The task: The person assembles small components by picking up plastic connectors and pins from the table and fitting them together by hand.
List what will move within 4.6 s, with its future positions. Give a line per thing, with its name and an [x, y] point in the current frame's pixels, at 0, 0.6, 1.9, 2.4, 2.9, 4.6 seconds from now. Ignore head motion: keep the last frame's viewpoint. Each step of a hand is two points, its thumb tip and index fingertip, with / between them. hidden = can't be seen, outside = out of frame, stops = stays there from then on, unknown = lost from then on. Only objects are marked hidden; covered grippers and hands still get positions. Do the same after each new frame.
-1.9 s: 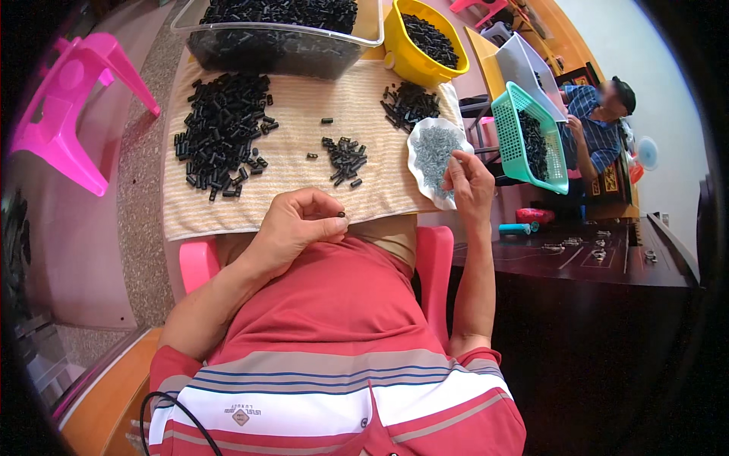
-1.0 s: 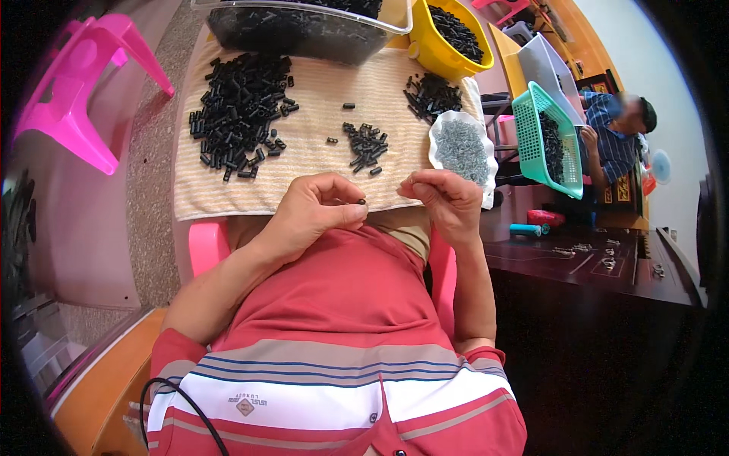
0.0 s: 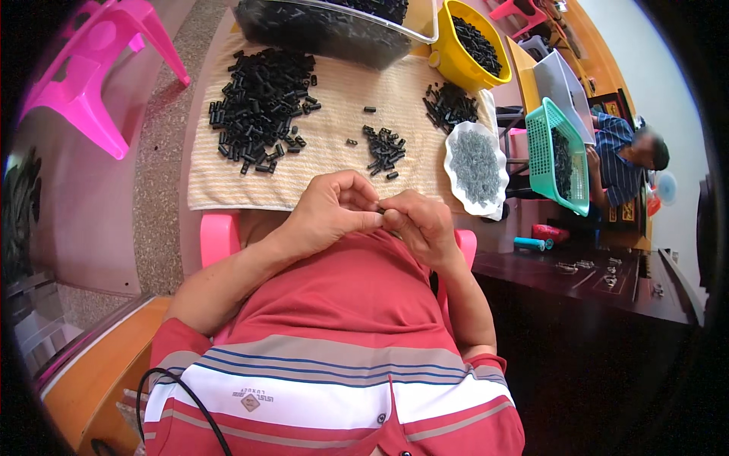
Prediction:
small black plastic connector: [380, 211] [379, 201] [376, 194] [376, 196] [376, 201] [374, 205]
black plastic sleeve: hidden hidden [391, 181] [386, 197] [380, 200] [378, 206]
left hand: [378, 218]/[375, 201] [377, 210]/[372, 198] [374, 203]/[369, 196] [374, 204]/[369, 192] [376, 207]/[366, 196] [374, 212]/[362, 200]
right hand: [386, 214]/[383, 204] [401, 136]/[396, 126] [395, 185]/[389, 176] [388, 200]/[381, 191] [381, 201]/[381, 197] [373, 214]/[378, 195]

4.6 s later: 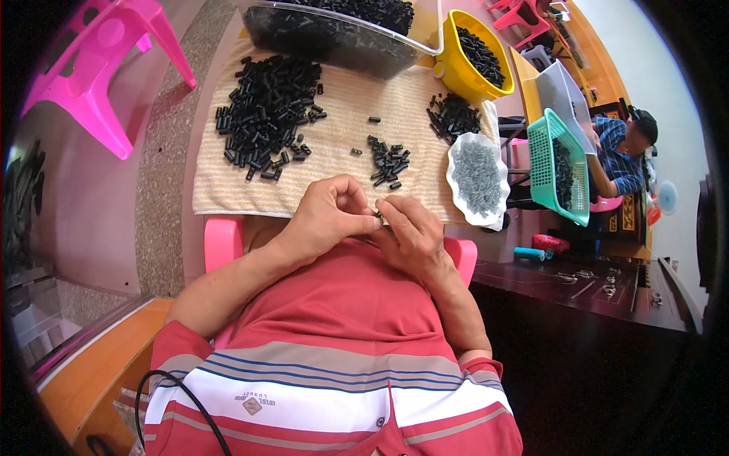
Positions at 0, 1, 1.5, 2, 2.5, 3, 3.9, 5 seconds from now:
small black plastic connector: hidden hidden hidden hidden hidden [381, 206] [410, 174] hidden
left hand: [377, 222]/[366, 209] [376, 205]/[370, 198] [375, 204]/[369, 201] [374, 203]/[369, 200] [374, 203]/[369, 200] [375, 202]/[373, 200] [366, 193]/[365, 189] [361, 186]/[358, 183]
right hand: [376, 223]/[382, 204] [496, 81]/[505, 73] [412, 173]/[409, 163] [406, 177]/[409, 172] [407, 176]/[407, 169] [382, 209]/[387, 201] [413, 178]/[419, 174] [389, 171]/[394, 163]

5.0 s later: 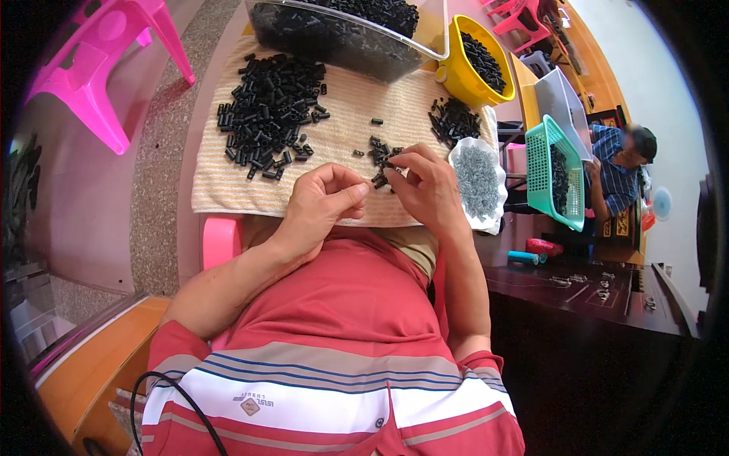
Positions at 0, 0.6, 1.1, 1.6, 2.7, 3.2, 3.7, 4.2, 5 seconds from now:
small black plastic connector: [396, 189] [396, 189] [396, 189] [396, 189] [398, 191] [389, 206] hidden hidden hidden
left hand: [364, 188]/[361, 185] [372, 197]/[371, 194] [376, 203]/[373, 195] [378, 212]/[374, 204] [374, 202]/[367, 198] [380, 210]/[374, 203] [377, 209]/[376, 202] [374, 214]/[376, 201] [376, 224]/[371, 215]
right hand: [391, 173]/[395, 166] [381, 211]/[385, 196] [382, 214]/[384, 198] [386, 223]/[388, 210] [401, 198]/[399, 188] [393, 209]/[397, 200] [388, 207]/[390, 207] [375, 225]/[384, 205] [375, 229]/[383, 213]

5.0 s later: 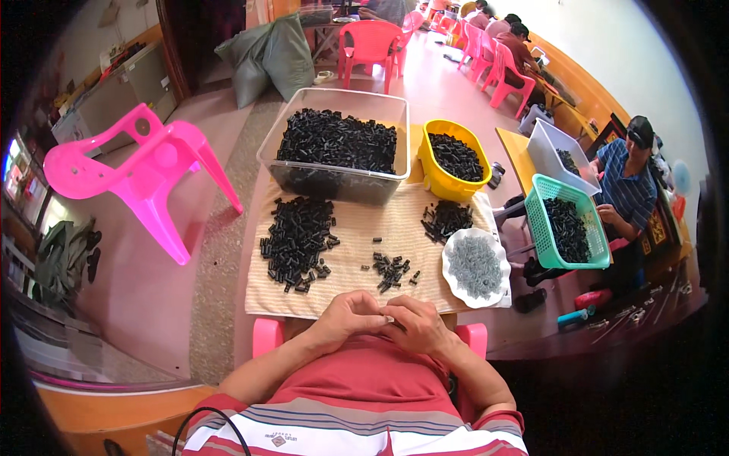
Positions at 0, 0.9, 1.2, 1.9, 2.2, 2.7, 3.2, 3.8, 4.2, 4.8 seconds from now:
right hand: [383, 323]/[384, 309] [386, 322]/[390, 307] [387, 324]/[389, 307] [397, 318]/[395, 309] [396, 318]/[392, 307] [459, 283]/[457, 270] [469, 278]/[467, 271] [469, 275]/[468, 271] [472, 272]/[470, 267] [475, 266]/[474, 261]

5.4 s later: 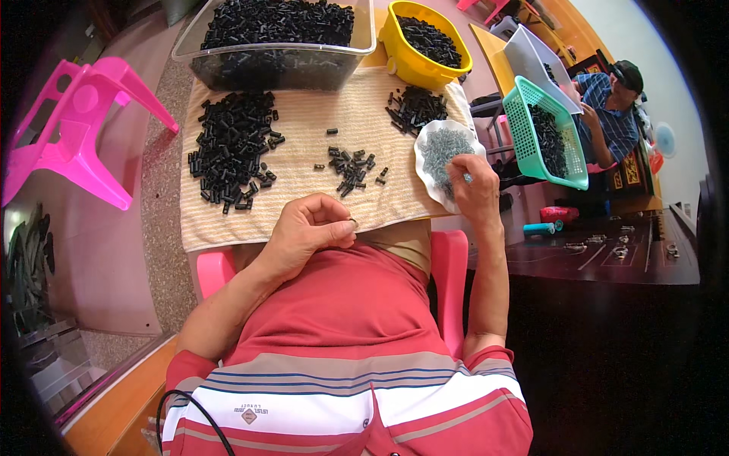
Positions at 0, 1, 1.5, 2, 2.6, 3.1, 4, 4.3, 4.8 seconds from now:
tiny metal spring: hidden hidden hidden [457, 180] [454, 175] [364, 224] [364, 228] [366, 222] [364, 221]
right hand: [452, 168]/[455, 163] [466, 181]/[473, 169] [461, 187]/[463, 182] [459, 181]/[466, 179] [456, 179]/[456, 174] [372, 227]/[372, 219] [369, 233]/[369, 227] [371, 226]/[369, 224] [368, 223]/[366, 220]

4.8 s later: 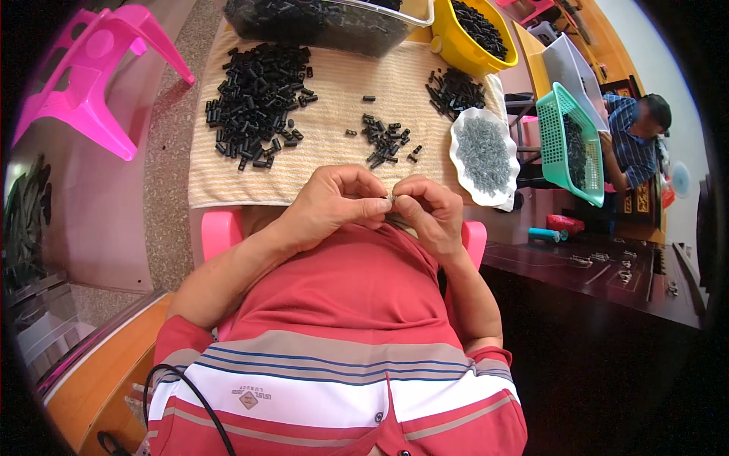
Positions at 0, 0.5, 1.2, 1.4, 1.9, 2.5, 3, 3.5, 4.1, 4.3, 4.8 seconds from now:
right hand: [397, 200]/[394, 197] [389, 201]/[386, 198] [389, 200]/[382, 200] [389, 201]/[384, 198] [423, 180]/[428, 172] [387, 211]/[389, 194] [386, 207]/[391, 198] [399, 200]/[399, 194] [393, 212]/[394, 203] [393, 213]/[391, 202] [421, 165]/[419, 151]

